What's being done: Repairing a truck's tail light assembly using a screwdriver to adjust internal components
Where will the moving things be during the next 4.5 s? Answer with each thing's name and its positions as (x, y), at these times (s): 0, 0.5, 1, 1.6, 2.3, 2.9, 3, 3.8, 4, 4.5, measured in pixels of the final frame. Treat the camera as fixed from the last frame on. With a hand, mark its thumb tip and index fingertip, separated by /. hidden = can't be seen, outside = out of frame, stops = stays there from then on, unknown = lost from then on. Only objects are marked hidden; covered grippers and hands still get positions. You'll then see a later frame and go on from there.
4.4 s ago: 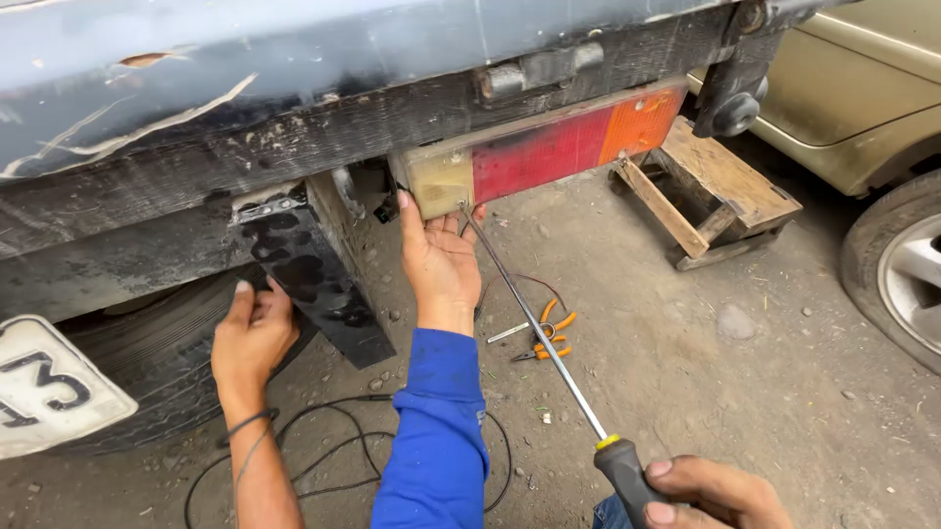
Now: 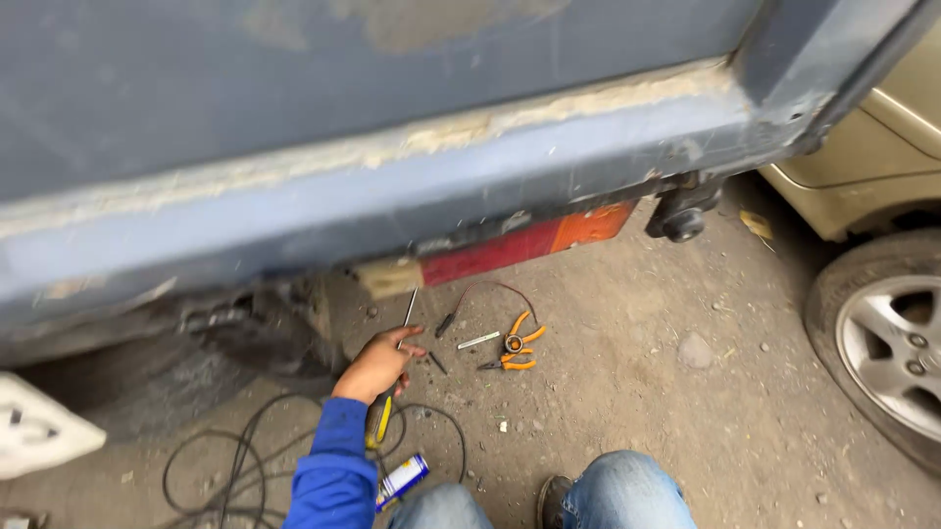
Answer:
long screwdriver with black and yellow handle: (391, 379) (502, 505) (550, 459) (536, 467) (523, 466) (523, 513) (520, 521) (448, 474) (514, 487) (518, 458)
left hand: (407, 352)/(417, 330) (494, 454)/(498, 463) (374, 356)/(415, 361) (413, 286)/(429, 296) (419, 289)/(430, 284) (396, 322)/(414, 329) (379, 332)/(395, 330) (378, 395)/(367, 394) (411, 361)/(408, 329) (461, 324)/(453, 293)

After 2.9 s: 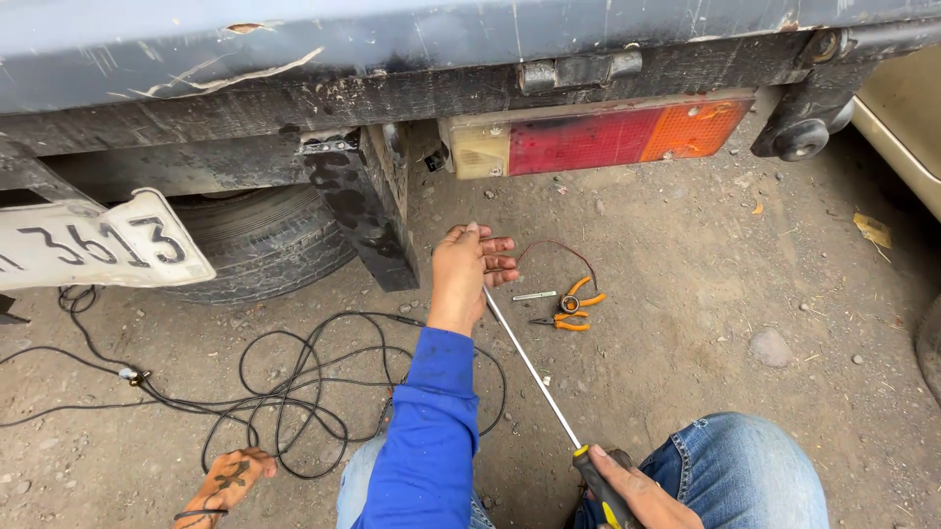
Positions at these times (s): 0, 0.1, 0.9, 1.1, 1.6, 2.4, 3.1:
long screwdriver with black and yellow handle: (565, 425) (562, 428) (499, 372) (561, 395) (570, 366) (559, 365) (593, 344)
left hand: (472, 226)/(488, 234) (454, 236)/(469, 237) (443, 299)/(431, 300) (481, 260)/(482, 234) (543, 208)/(540, 175) (537, 199)/(532, 163) (438, 179)/(441, 180)
right hand: (598, 491)/(590, 465) (601, 515)/(592, 456) (521, 420)/(506, 376) (582, 486)/(582, 411) (574, 470)/(597, 392) (570, 470)/(581, 386) (649, 515)/(648, 489)

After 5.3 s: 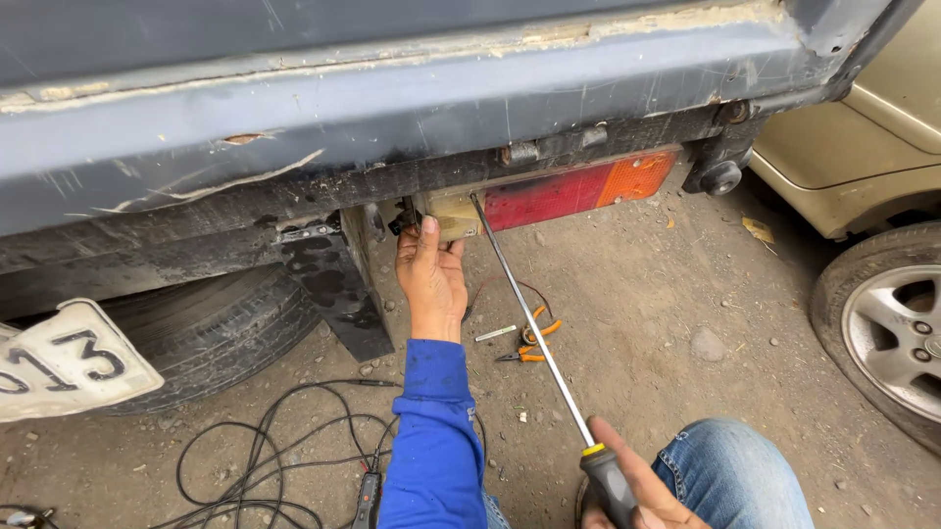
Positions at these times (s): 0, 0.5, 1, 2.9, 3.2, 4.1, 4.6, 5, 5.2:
long screwdriver with black and yellow handle: hidden (595, 429) (575, 420) (665, 452) (686, 423) (735, 376) (724, 384) (723, 388) (727, 381)
left hand: (430, 222)/(426, 229) (434, 225)/(428, 226) (432, 221)/(426, 218) (586, 272)/(605, 279) (625, 249)/(625, 254) (592, 219)/(588, 220) (574, 219)/(576, 219) (579, 217)/(579, 203) (579, 217)/(579, 206)

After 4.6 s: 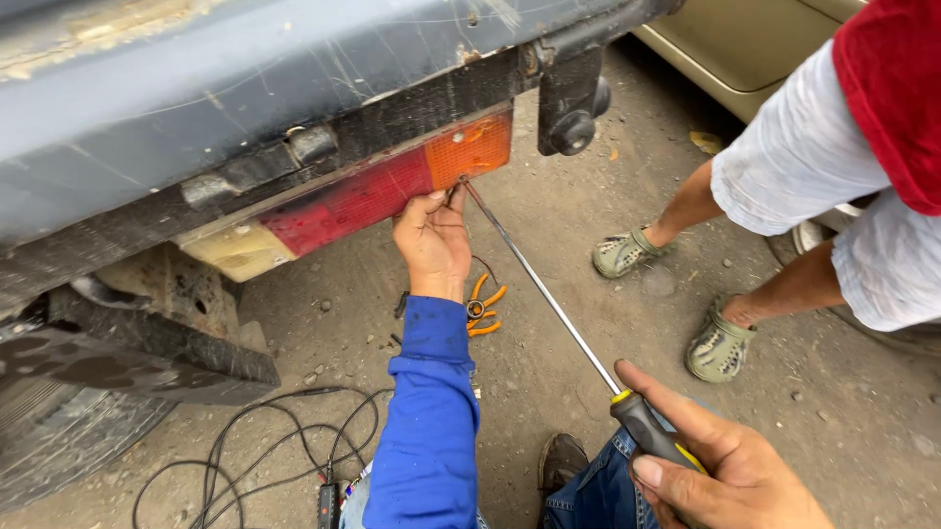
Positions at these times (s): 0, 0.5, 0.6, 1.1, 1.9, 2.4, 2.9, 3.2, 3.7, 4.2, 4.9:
long screwdriver with black and yellow handle: (604, 375) (600, 382) (608, 370) (602, 389) (624, 371) (628, 370) (630, 372) (621, 373) (619, 371) (615, 372) (622, 377)
left hand: (438, 200)/(439, 200) (442, 197)/(438, 181) (443, 197)/(439, 185) (438, 197)/(437, 198) (441, 198)/(442, 196) stops
right hand: (639, 469)/(617, 374) (634, 478)/(611, 384) (644, 477)/(615, 376) (648, 485)/(609, 380) (670, 477)/(636, 376) (713, 485)/(660, 398) (705, 498)/(661, 392) (671, 487)/(654, 379) (665, 485)/(651, 380) (667, 484)/(645, 392) (667, 492)/(629, 377)

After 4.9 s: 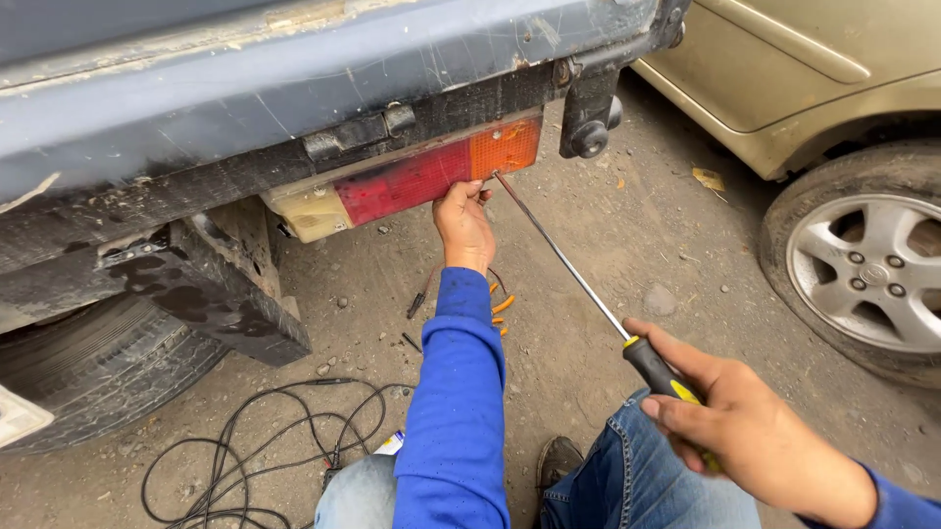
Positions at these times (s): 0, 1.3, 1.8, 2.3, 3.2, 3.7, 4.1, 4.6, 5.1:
long screwdriver with black and yellow handle: (615, 322) (605, 325) (652, 309) (643, 310) (626, 313) (631, 315) (645, 313) (643, 318) (597, 334)
left hand: (471, 186)/(471, 184) (474, 180)/(474, 181) (493, 181)/(495, 176) (499, 183)/(497, 177) (482, 188)/(490, 186) stops
right hand: (648, 411)/(621, 324) (664, 411)/(622, 339) (687, 407)/(668, 313) unknown

